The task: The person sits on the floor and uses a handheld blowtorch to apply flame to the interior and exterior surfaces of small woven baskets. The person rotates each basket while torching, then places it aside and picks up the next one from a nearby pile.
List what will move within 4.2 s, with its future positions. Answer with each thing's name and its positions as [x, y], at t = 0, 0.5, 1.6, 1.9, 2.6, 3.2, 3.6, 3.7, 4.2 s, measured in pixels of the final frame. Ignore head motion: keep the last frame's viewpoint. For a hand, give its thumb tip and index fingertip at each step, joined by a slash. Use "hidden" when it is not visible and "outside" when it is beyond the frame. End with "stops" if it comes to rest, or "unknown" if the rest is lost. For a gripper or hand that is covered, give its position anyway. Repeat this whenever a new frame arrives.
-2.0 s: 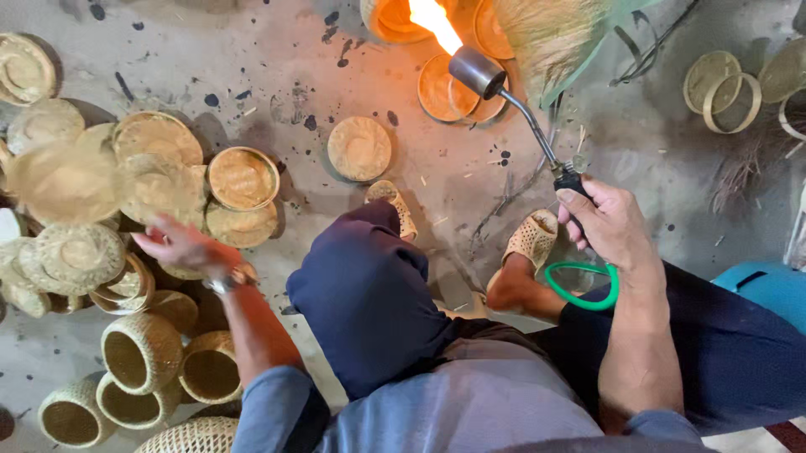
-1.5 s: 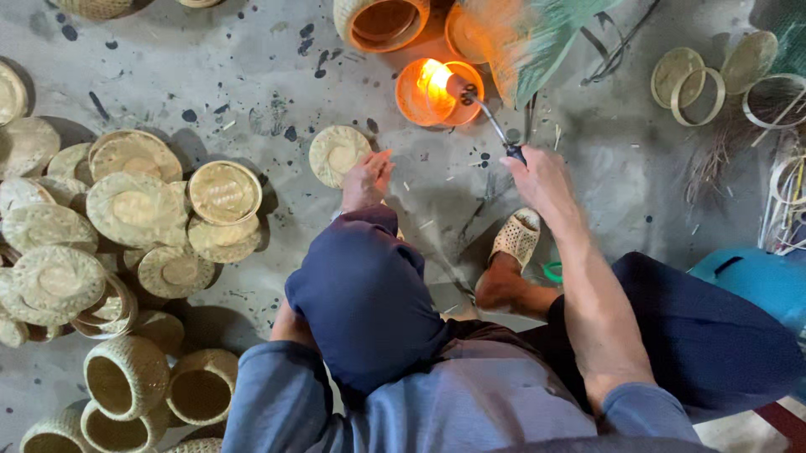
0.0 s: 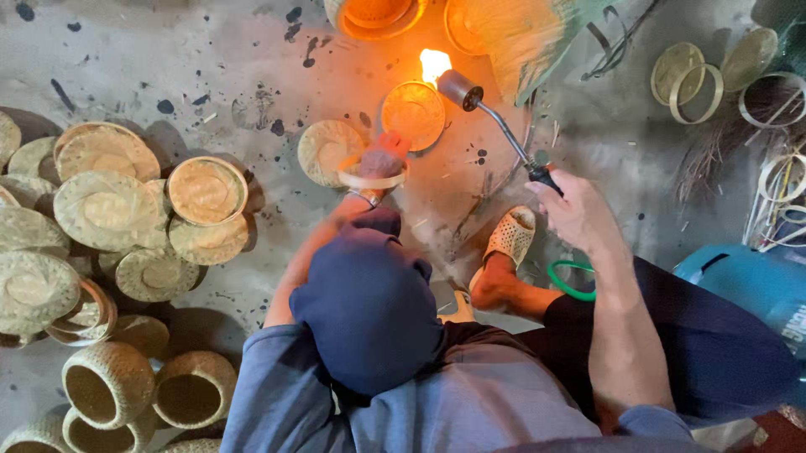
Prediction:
blowtorch with green hose: [506, 133] [526, 125] [428, 151] [457, 129] outside outside outside outside [614, 95]
round rimmed woven lid: [413, 116] [400, 105] [337, 123] [333, 138] [405, 148] [606, 128] [757, 113] stops
thin bamboo ring: [371, 176] [344, 162] [267, 180] [260, 156] hidden hidden [678, 172] stops
left hand: [407, 158]/[403, 150] [388, 136]/[392, 122] [299, 133]/[308, 130] [304, 147]/[303, 144] [399, 156]/[397, 142] [547, 198]/[556, 175] [320, 150]/[270, 135] [321, 145]/[269, 138] [333, 133]/[322, 154]
right hand: [533, 188]/[540, 200] [555, 191]/[556, 204] [458, 191]/[464, 192] [499, 179]/[509, 185] outside outside outside/[795, 148] [744, 125]/[736, 141] [658, 174]/[661, 157]

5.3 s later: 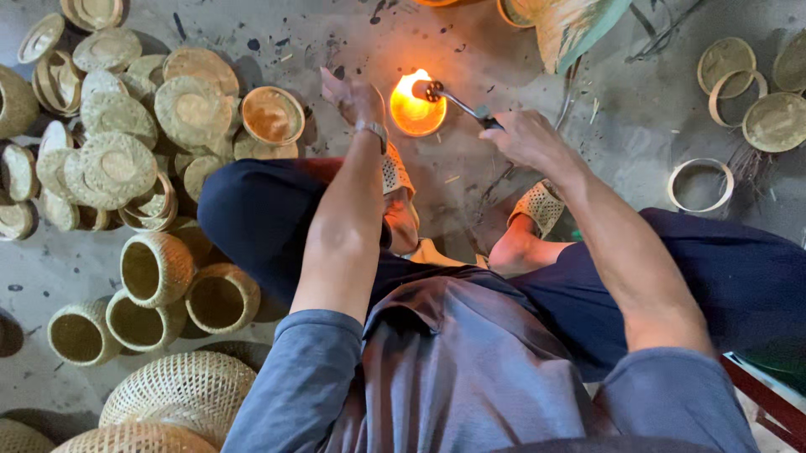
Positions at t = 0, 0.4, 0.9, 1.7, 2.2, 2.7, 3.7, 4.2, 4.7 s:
blowtorch with green hose: [463, 107] [465, 104] [473, 94] [535, 96] [530, 99] [530, 92] [537, 75] [567, 20] outside
small round woven lid: [417, 107] [417, 107] [417, 107] [414, 109] [424, 110] [428, 86] [416, 72] [463, 76] [754, 102]
left hand: [353, 85]/[326, 68] [329, 84]/[302, 72] [360, 105]/[354, 98] [418, 144]/[420, 141] [416, 141]/[421, 134] [414, 89]/[411, 87] [395, 60]/[397, 58] [445, 57]/[442, 46] [561, 102]/[567, 84]
right hand: [482, 137]/[495, 134] [487, 137]/[504, 132] [495, 128]/[512, 123] [566, 133]/[584, 149] [556, 137]/[568, 148] [566, 132]/[570, 148] [576, 124]/[577, 139] [573, 118]/[587, 114] [582, 72]/[604, 69]

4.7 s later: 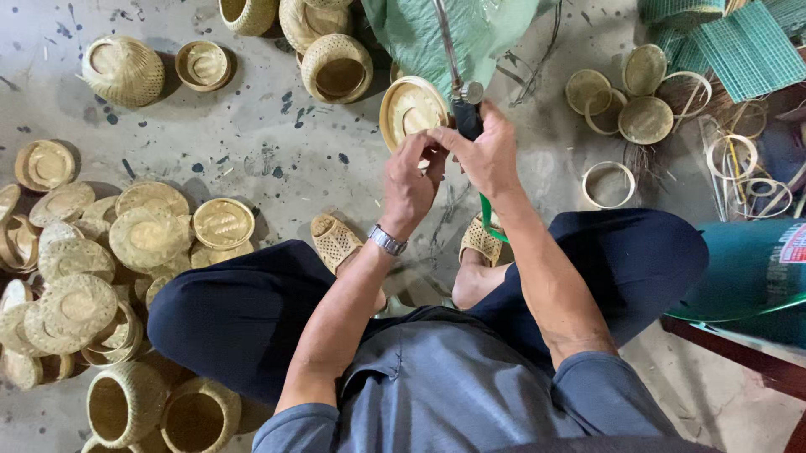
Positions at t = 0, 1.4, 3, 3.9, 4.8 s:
blowtorch with green hose: [453, 69] [440, 108] hidden hidden [416, 50]
small round woven lid: [414, 115] [159, 153] hidden hidden hidden
left hand: [439, 152]/[436, 138] [123, 194]/[130, 183] [266, 253]/[261, 250] [366, 336]/[367, 330] [384, 357]/[388, 355]
right hand: [438, 127]/[455, 122] [422, 127]/[436, 126] [461, 59]/[467, 61] unknown

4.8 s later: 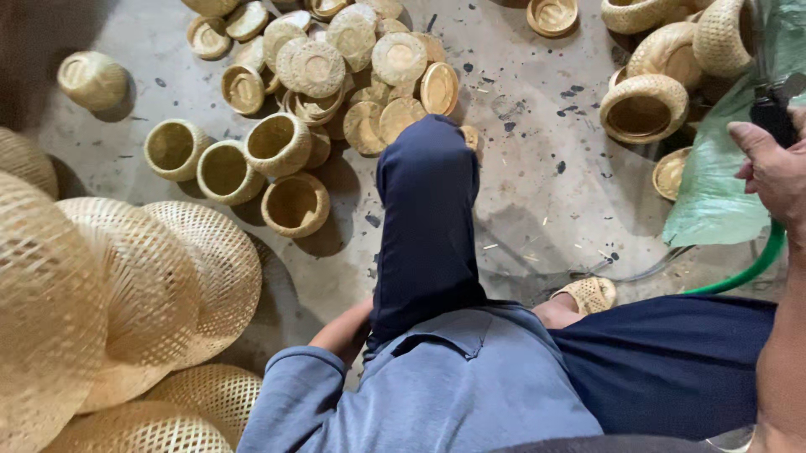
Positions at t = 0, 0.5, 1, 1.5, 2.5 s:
blowtorch with green hose: [768, 103] [777, 4] outside outside outside
small pale plastic stool: hidden [450, 310] [463, 243] hidden hidden
flat woven disc lid: hidden [329, 50] [329, 50] [339, 60] [392, 35]
left hand: [422, 284]/[423, 287] [416, 260]/[415, 265] [425, 178]/[422, 184] [368, 12]/[365, 14] outside
right hand: [737, 128]/[752, 133] [742, 21]/[758, 29] outside [717, 89]/[711, 102] [716, 77]/[711, 93]

